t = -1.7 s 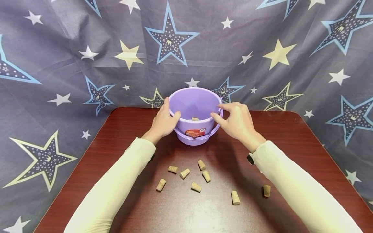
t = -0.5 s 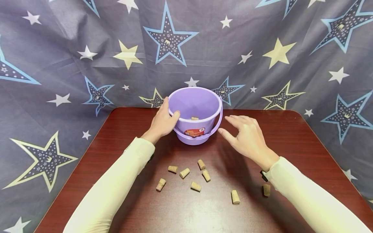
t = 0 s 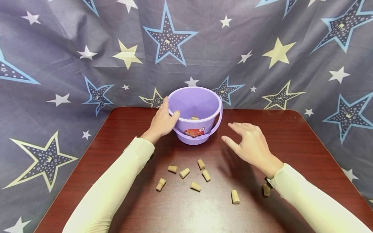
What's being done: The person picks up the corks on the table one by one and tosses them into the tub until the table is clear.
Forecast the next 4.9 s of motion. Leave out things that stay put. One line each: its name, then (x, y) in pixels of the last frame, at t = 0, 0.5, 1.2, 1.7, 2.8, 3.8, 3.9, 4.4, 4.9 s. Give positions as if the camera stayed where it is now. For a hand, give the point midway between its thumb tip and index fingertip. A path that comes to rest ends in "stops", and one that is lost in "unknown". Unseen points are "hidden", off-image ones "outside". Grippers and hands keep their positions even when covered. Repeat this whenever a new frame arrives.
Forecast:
right hand: (221, 131) (224, 137) (231, 144) (234, 149) (248, 163) (257, 181) (257, 180) (258, 185) (259, 186)

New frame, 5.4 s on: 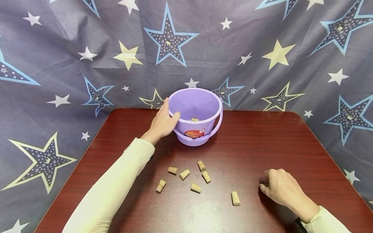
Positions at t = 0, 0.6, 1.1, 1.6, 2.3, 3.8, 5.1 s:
right hand: (257, 182) (254, 175) (251, 166) (247, 157) (240, 146) (229, 125) (215, 110)

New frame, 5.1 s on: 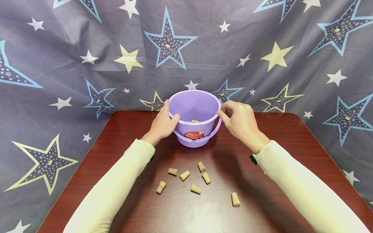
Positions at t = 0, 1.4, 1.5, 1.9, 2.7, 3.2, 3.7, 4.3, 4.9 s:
right hand: (214, 111) (202, 107) (202, 107) (202, 107) (208, 109) (211, 111) (215, 118) (218, 128) (221, 135)

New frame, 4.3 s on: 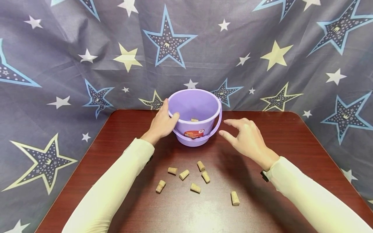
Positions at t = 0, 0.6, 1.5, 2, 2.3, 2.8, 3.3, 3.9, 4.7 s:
right hand: (217, 127) (220, 135) (223, 150) (223, 160) (225, 166) (224, 176) (226, 186) (226, 195) (229, 198)

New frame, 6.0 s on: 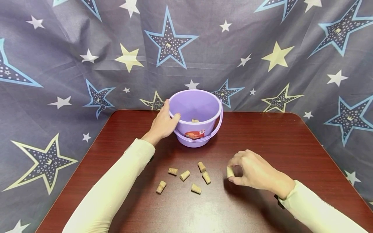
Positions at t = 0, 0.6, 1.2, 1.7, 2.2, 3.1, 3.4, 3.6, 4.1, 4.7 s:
tan cork: (230, 172) (228, 160) (226, 148) (225, 137) (223, 128) (219, 116) (217, 113) (216, 112) (213, 109) (209, 110)
right hand: (224, 173) (222, 162) (220, 150) (219, 140) (217, 131) (213, 118) (211, 115) (210, 114) (207, 112) (203, 111)

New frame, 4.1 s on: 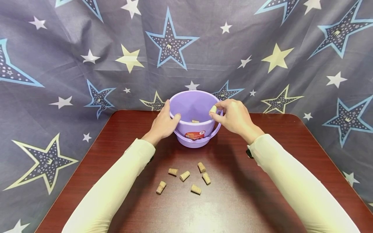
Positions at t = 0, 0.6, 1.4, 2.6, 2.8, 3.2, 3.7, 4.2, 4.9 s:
right hand: (207, 112) (203, 112) (205, 110) (211, 116) (212, 117) (213, 122) (213, 130) (212, 136) (211, 145)

